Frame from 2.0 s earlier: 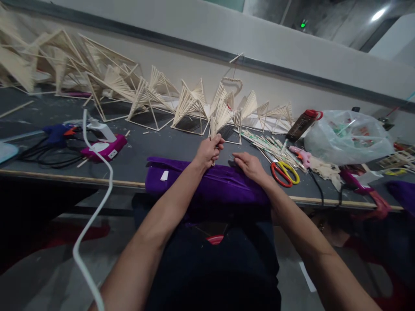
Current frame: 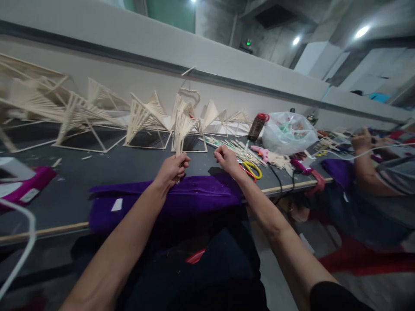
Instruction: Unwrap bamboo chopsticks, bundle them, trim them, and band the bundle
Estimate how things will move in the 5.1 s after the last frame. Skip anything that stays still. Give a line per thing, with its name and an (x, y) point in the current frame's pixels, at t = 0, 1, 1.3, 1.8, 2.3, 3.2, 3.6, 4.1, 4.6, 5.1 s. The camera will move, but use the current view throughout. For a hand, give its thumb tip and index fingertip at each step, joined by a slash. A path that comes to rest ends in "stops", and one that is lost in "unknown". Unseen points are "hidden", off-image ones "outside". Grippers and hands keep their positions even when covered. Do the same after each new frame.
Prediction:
bundle of bamboo chopsticks: (178, 159) (183, 161) (186, 161) (187, 162) (187, 162) (186, 162) (184, 161) (184, 163) (169, 154) (172, 157)
pair of bamboo chopsticks: hidden hidden hidden hidden hidden hidden hidden hidden (201, 148) (205, 178)
left hand: (189, 153)/(190, 159) (192, 153)/(193, 158) (193, 154)/(195, 157) (194, 156)/(197, 160) (193, 156)/(196, 160) (193, 156)/(194, 161) (192, 155)/(194, 160) (192, 155)/(195, 159) (177, 147)/(180, 149) (187, 151)/(186, 154)
right hand: (217, 153)/(217, 156) (184, 144)/(188, 149) (189, 146)/(190, 151) (187, 151)/(188, 155) (188, 151)/(187, 156) (190, 152)/(186, 155) (190, 149)/(190, 152) (191, 150)/(190, 152) (206, 139)/(206, 142) (197, 184)/(198, 175)

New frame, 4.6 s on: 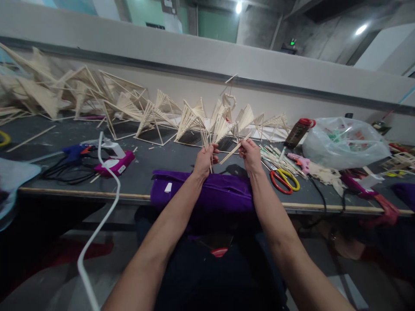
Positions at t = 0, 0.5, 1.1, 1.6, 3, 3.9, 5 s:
bundle of bamboo chopsticks: (207, 151) (210, 154) (189, 169) (197, 162) stops
pair of bamboo chopsticks: (235, 149) (240, 177) (251, 180) (248, 175) (268, 169) (280, 171) (264, 177)
left hand: (215, 145)/(217, 147) (223, 150)/(221, 152) (197, 166)/(202, 166) (206, 161)/(206, 163) (207, 163)/(207, 163) (208, 163)/(208, 164) (205, 164)/(206, 167)
right hand: (241, 141)/(241, 144) (230, 181)/(230, 173) (234, 179)/(232, 175) (233, 173)/(233, 171) (262, 166)/(260, 168) (272, 166)/(267, 164) (247, 181)/(244, 178)

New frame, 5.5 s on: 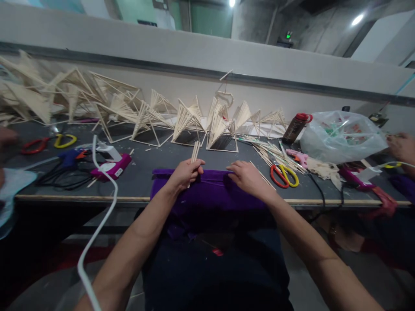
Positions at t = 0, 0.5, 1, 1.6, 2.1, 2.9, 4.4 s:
bundle of bamboo chopsticks: (193, 163) (212, 151) (219, 148) (219, 152) (223, 149) (223, 149) (222, 153)
left hand: (203, 160)/(204, 162) (223, 155)/(218, 161) (219, 156)/(221, 157) (221, 156)/(221, 157) (222, 157)/(221, 160) (221, 159)/(220, 162) (217, 157)/(220, 159)
right hand: (229, 174)/(226, 170) (212, 147)/(209, 147) (219, 145)/(219, 149) (219, 148)/(220, 151) (231, 139)/(230, 138) (230, 142)/(230, 143) (229, 147)/(229, 149)

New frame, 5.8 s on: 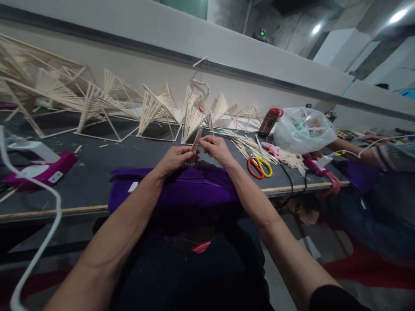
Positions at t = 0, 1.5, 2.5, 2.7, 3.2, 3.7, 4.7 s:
bundle of bamboo chopsticks: (195, 148) (188, 144) (186, 140) (183, 138) (191, 143) (200, 145) (202, 146)
pair of bamboo chopsticks: hidden (243, 173) (215, 133) (204, 143) hidden hidden hidden
left hand: (198, 154)/(200, 155) (196, 147)/(196, 149) (192, 144)/(194, 144) (190, 142)/(192, 142) (196, 147)/(197, 147) (199, 152)/(200, 154) (201, 154)/(200, 155)
right hand: (199, 142)/(197, 144) (238, 161)/(242, 161) (215, 130)/(214, 133) (202, 133)/(202, 136) (194, 141)/(194, 141) (197, 140)/(196, 141) unknown

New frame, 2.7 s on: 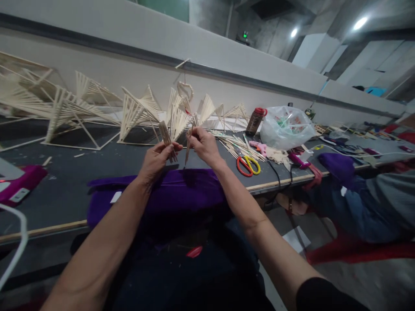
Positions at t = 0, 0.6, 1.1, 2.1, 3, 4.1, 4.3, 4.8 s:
bundle of bamboo chopsticks: (168, 143) (177, 147) (187, 148) (189, 149) (187, 151) (193, 150) stops
left hand: (176, 147)/(178, 146) (182, 151)/(184, 151) (186, 156)/(187, 157) (188, 157)/(188, 159) (188, 156)/(189, 149) (189, 158)/(189, 162) stops
right hand: (187, 137)/(188, 140) (180, 145)/(180, 145) (182, 143)/(183, 145) unknown

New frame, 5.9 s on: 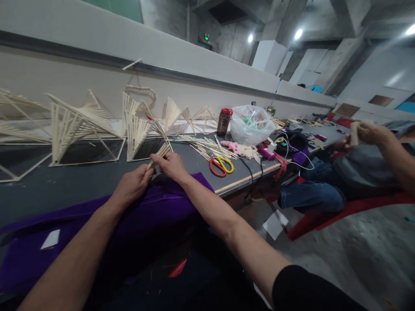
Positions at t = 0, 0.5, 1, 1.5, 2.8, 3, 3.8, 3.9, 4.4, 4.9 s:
bundle of bamboo chopsticks: (156, 159) (154, 158) (151, 163) (153, 158) (144, 162) (145, 162) (136, 161) (140, 162) (143, 162) (145, 160)
scissors with red and yellow handles: (219, 162) (219, 162) (219, 162) (219, 162) (219, 162) (219, 162) (219, 162) (215, 166) (219, 166) (221, 172)
left hand: (153, 171)/(150, 178) (152, 170)/(154, 169) (150, 171)/(150, 166) (151, 171)/(153, 166) (153, 171)/(153, 169) (153, 172)/(153, 174) (146, 165)/(148, 171) (149, 166)/(151, 172) (154, 166)/(153, 173) (154, 167)/(154, 173)
right hand: (150, 155)/(158, 167) (147, 157)/(151, 160) (143, 161)/(151, 164) (146, 158)/(152, 161) (141, 165)/(143, 164) (141, 166)/(143, 164) (193, 165)/(193, 163) (212, 164)/(214, 162) (226, 169)/(225, 161) (229, 177)/(223, 168)

